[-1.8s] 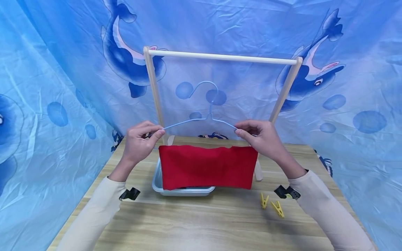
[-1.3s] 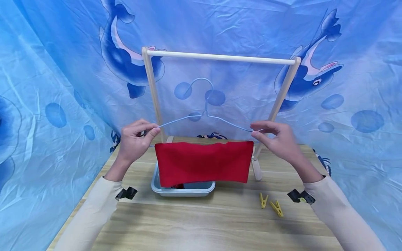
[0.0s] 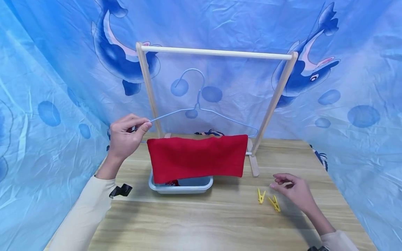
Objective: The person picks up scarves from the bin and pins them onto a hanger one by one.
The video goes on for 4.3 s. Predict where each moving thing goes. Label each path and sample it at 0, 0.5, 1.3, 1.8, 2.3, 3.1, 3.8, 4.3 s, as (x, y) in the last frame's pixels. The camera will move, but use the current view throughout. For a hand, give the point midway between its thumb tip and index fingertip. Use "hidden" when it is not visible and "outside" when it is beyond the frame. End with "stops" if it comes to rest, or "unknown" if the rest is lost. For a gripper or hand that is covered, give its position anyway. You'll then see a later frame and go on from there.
yellow clothespin: (274, 204) (274, 204) (274, 203) (275, 197) (275, 184) (262, 160) (230, 136) (204, 128)
right hand: (271, 181) (268, 191) (265, 200) (268, 199) (271, 184) (262, 162) (233, 139) (205, 131)

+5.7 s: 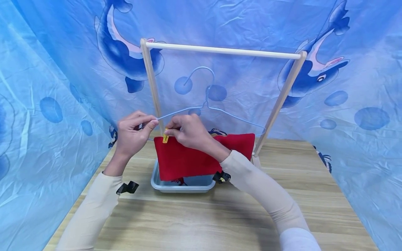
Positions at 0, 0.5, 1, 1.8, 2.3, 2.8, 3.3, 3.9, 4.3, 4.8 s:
right hand: (160, 132) (160, 134) (158, 130) (188, 136) (227, 141) (255, 158) (266, 172) (264, 188) (261, 191) (259, 194)

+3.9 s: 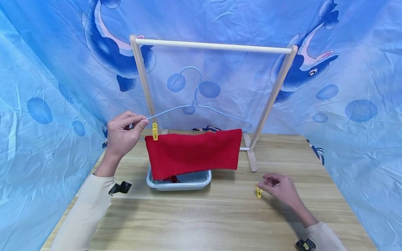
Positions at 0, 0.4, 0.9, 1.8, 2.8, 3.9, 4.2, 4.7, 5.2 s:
yellow clothespin: (259, 192) (258, 193) (258, 192) (257, 188) (267, 169) (264, 137) (257, 132) (247, 131) (243, 134)
right hand: (258, 183) (256, 186) (254, 188) (253, 190) (262, 171) (264, 137) (259, 135) (249, 132) (244, 133)

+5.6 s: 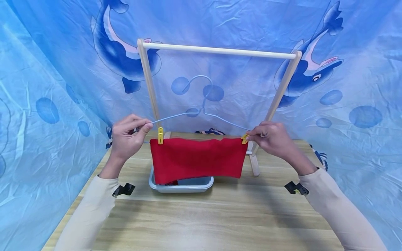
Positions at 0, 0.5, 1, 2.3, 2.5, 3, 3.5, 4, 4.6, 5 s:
light blue wire hanger: (202, 113) (204, 116) (202, 114) (202, 112) (203, 113) (203, 113) (202, 112) (203, 111) (206, 109) (212, 105)
red folded scarf: (199, 159) (198, 161) (197, 159) (198, 160) (199, 160) (199, 160) (199, 161) (201, 160) (204, 160) (209, 157)
yellow clothespin: (161, 135) (161, 137) (160, 136) (160, 136) (160, 136) (161, 137) (160, 137) (162, 136) (163, 135) (169, 131)
yellow clothespin: (246, 139) (245, 141) (244, 138) (246, 137) (246, 138) (245, 138) (245, 139) (248, 138) (252, 139) (258, 137)
left hand: (148, 125) (148, 126) (147, 127) (148, 126) (148, 126) (148, 126) (148, 127) (151, 125) (153, 125) (146, 112)
right hand: (245, 138) (244, 141) (242, 140) (240, 121) (234, 119) (228, 123) (228, 126) (230, 123) (235, 122) (242, 119)

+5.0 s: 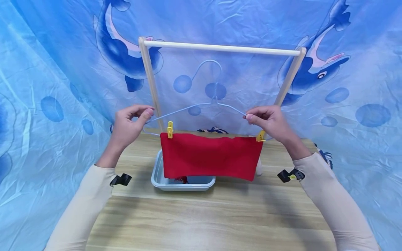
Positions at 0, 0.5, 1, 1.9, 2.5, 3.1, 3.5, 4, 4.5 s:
light blue wire hanger: (214, 103) (228, 95) (243, 84) (267, 65) (267, 70) (265, 78) (260, 83) stops
red folded scarf: (210, 156) (221, 151) (233, 146) (251, 131) (254, 128) (253, 131) (250, 134) (249, 132) (245, 131)
yellow clothespin: (170, 130) (181, 120) (192, 110) (216, 87) (224, 88) (224, 92) (223, 97) (223, 95) (221, 94)
yellow clothespin: (261, 136) (275, 133) (292, 129) (309, 119) (303, 119) (299, 123) (293, 127) (290, 128) (286, 128)
left hand: (147, 110) (143, 99) (153, 100) stops
right hand: (244, 118) (259, 112) (275, 104) (296, 88) (293, 90) (288, 96) (283, 103) (280, 104) (276, 105)

